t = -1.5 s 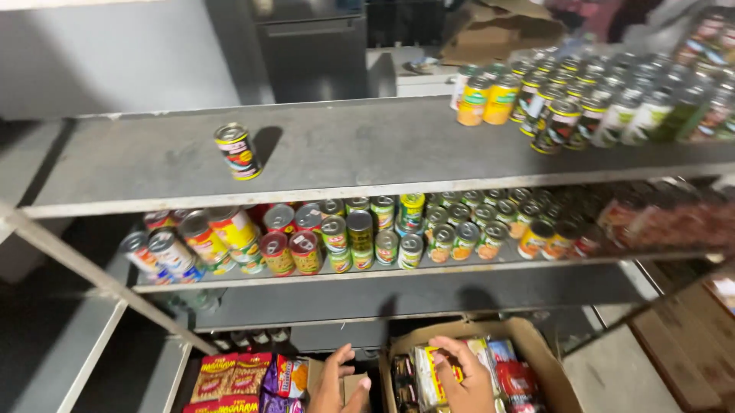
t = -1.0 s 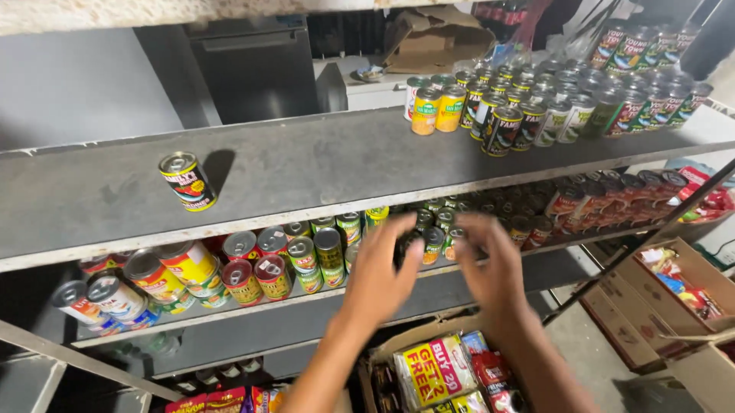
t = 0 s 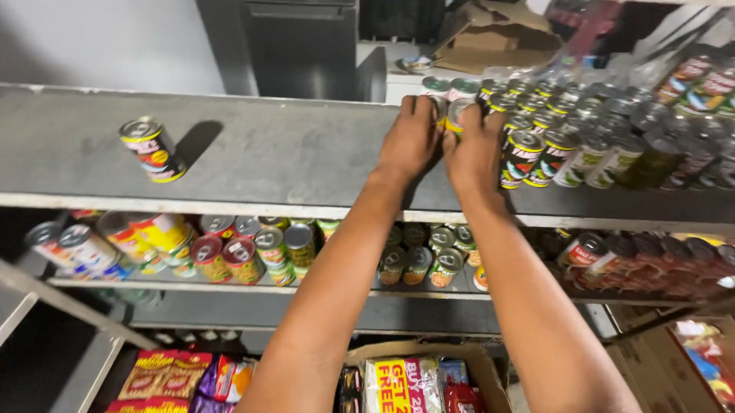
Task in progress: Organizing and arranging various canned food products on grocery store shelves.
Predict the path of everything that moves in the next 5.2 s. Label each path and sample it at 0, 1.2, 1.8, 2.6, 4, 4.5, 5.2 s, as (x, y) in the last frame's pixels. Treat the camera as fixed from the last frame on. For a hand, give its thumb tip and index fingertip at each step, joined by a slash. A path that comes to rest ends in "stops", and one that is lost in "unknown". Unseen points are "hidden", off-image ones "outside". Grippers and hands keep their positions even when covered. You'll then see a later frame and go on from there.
yellow can with green logo: (433, 111) outside hidden hidden hidden hidden hidden
yellow can with green logo: (459, 117) (53, 219) hidden hidden hidden hidden hidden
left hand: (439, 128)/(429, 109) outside unknown
right hand: (448, 136)/(464, 114) (69, 249)/(91, 205) unknown

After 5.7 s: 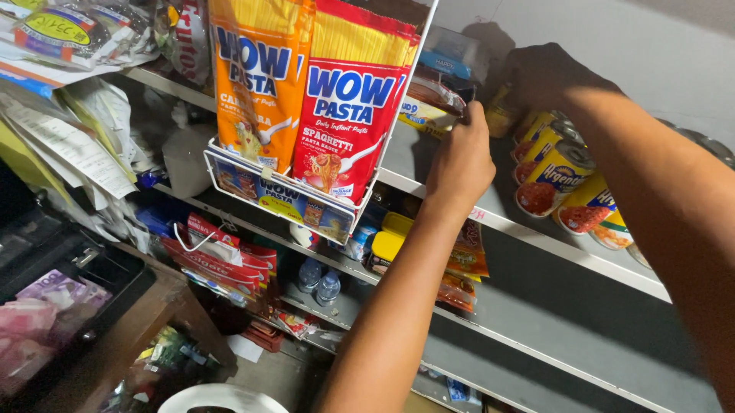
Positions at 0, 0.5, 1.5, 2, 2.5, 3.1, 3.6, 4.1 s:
left hand: (478, 148)/(475, 119) (480, 143)/(477, 117) (550, 159)/(528, 131) outside unknown
right hand: (508, 103)/(490, 87) (535, 88)/(539, 67) outside unknown

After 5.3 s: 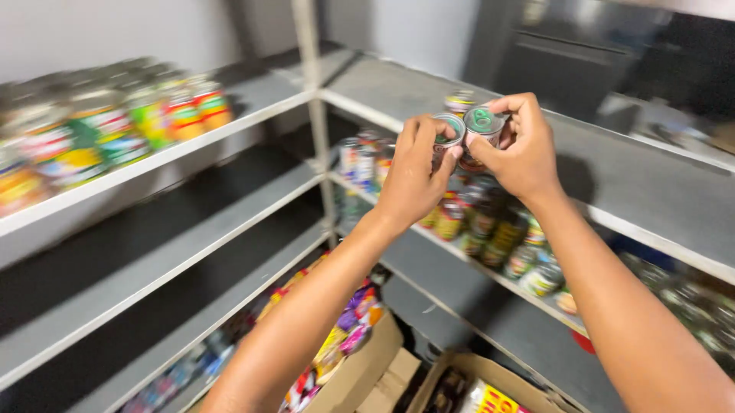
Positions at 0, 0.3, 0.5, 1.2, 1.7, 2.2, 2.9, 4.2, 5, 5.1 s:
white tuna can with green lid: (446, 133) (235, 162) outside outside outside outside outside hidden hidden hidden
white tuna can with green lid: (481, 132) (277, 155) (41, 212) outside outside outside outside hidden hidden hidden
left hand: (456, 152)/(447, 131) (246, 179)/(226, 153) outside outside outside outside outside (20, 299)/(10, 283) (563, 186)/(568, 142) (524, 153)/(524, 108)
right hand: (470, 136)/(495, 110) (271, 156)/(284, 125) (36, 212)/(52, 172) outside outside outside outside (146, 219)/(161, 203) outside outside

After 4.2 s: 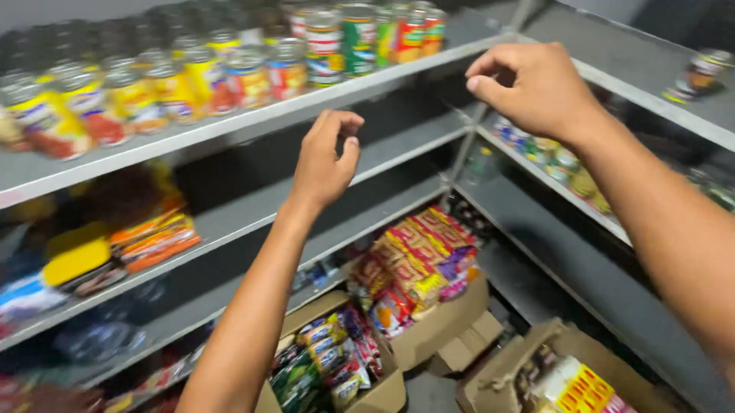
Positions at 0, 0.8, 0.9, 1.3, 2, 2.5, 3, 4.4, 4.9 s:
black can with yellow rims and red-white label: (698, 76) (698, 76) (698, 76) (702, 67) (688, 70) outside outside outside outside
left hand: (345, 143)/(349, 127) outside outside outside/(731, 61) (712, 95)/(717, 52) outside outside outside outside
right hand: (474, 91)/(476, 82) outside outside outside outside outside outside outside outside

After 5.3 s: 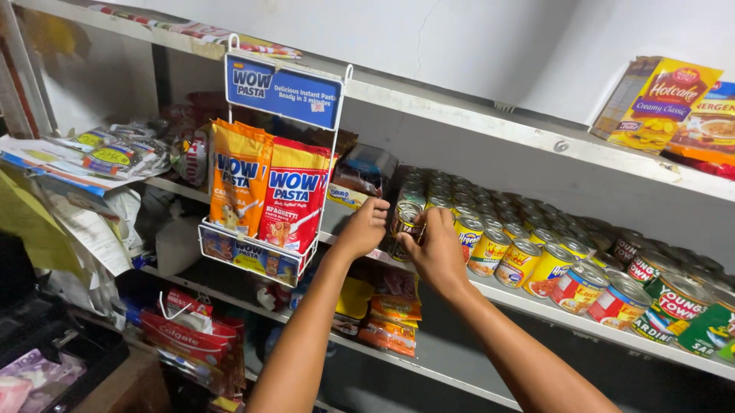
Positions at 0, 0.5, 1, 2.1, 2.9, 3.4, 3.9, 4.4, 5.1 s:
black can with yellow rims and red-white label: (403, 224) (407, 225) (411, 227) (421, 240) (517, 283) hidden hidden hidden hidden
black Family sardines can: (405, 231) (408, 231) (502, 275) outside outside outside outside outside outside
left hand: (384, 228)/(387, 206) (395, 235)/(390, 208) (407, 249)/(391, 208) (412, 257)/(397, 219) outside outside outside outside outside
right hand: (400, 236)/(421, 221) (402, 234)/(425, 223) (497, 270)/(525, 263) outside outside outside outside outside outside

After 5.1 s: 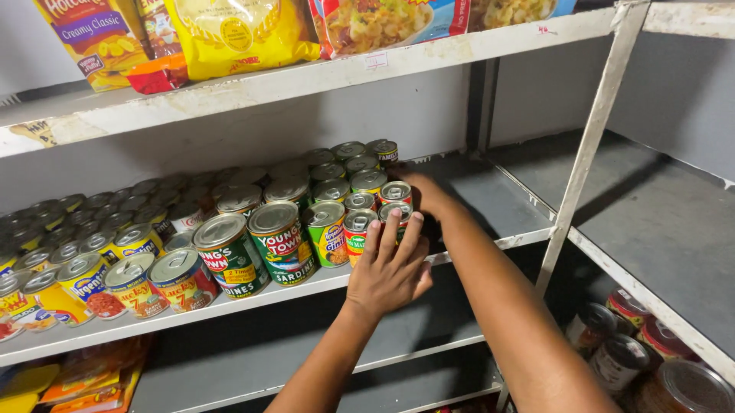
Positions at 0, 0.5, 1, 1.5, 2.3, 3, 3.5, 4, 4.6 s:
left hand: (426, 265)/(419, 236) (427, 269)/(419, 239) (425, 269)/(417, 236) (429, 272)/(423, 228) (423, 281)/(424, 249) unknown
right hand: (387, 191)/(379, 178) (390, 201)/(390, 200) (394, 198)/(387, 194) (401, 206)/(390, 206) (465, 244)/(454, 221) unknown

